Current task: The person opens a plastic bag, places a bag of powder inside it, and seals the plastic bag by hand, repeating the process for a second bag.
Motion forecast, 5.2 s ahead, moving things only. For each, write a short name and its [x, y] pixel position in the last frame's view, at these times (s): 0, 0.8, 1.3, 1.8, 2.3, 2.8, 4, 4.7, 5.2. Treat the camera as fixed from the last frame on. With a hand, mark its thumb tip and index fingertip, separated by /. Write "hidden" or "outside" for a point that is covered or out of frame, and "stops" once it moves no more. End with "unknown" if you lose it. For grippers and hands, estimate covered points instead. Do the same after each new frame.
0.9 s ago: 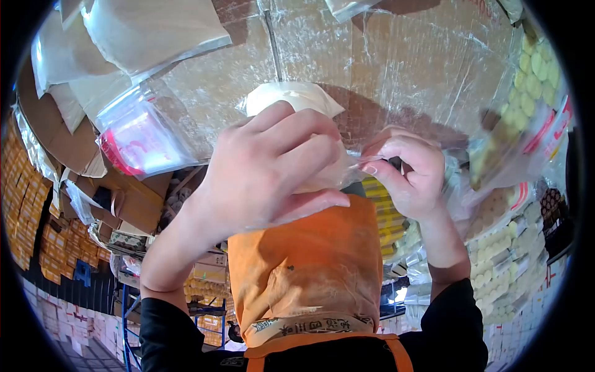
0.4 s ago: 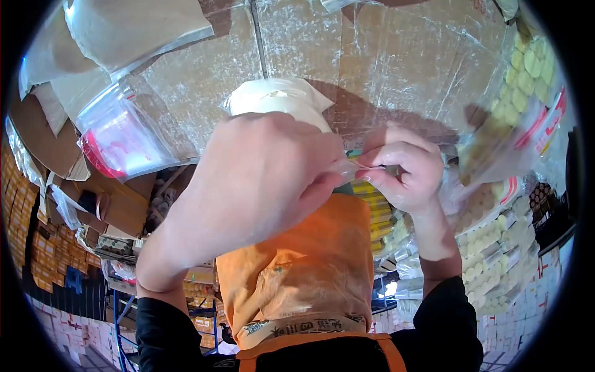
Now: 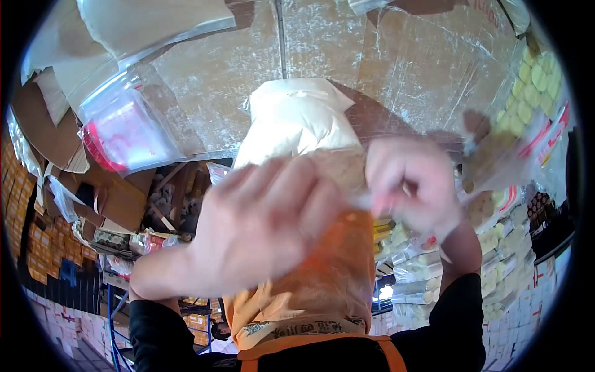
clear zip bag of white powder: [297, 130] [292, 103] [283, 115] [253, 134] [217, 134] [230, 138] [271, 106] [276, 102] [279, 80]
left hand: [309, 193]/[309, 181] [324, 164]/[324, 150] [300, 181]/[300, 166] [210, 190]/[188, 179] [205, 181]/[202, 164] [185, 144]/[196, 145] [135, 140]/[192, 80] [193, 70]/[193, 48] [153, 90]/[208, 17]
right hand: [373, 186]/[385, 178] [352, 152]/[360, 143] [362, 158]/[368, 153] [377, 142]/[389, 134] [251, 163]/[231, 156] [274, 129]/[276, 125] [435, 74]/[394, 58] [408, 57]/[379, 34] [417, 56]/[378, 23]

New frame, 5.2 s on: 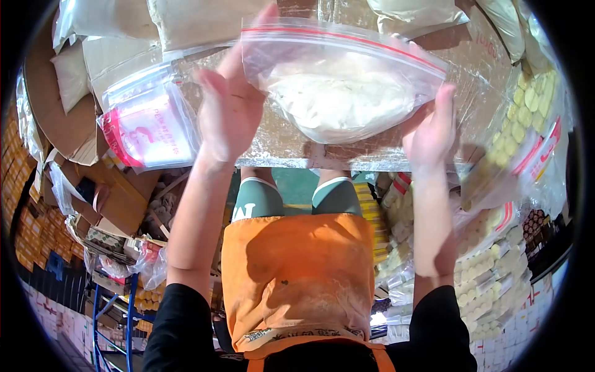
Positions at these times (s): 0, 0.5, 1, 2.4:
clear zip bag of white powder: [339, 93] [465, 198] [448, 358] outside
left hand: [249, 75]/[282, 30] [456, 256]/[484, 144] outside/[432, 342] [129, 362]/[119, 357]
right hand: [436, 86]/[408, 58] [446, 151]/[420, 112] [506, 346]/[511, 318] outside

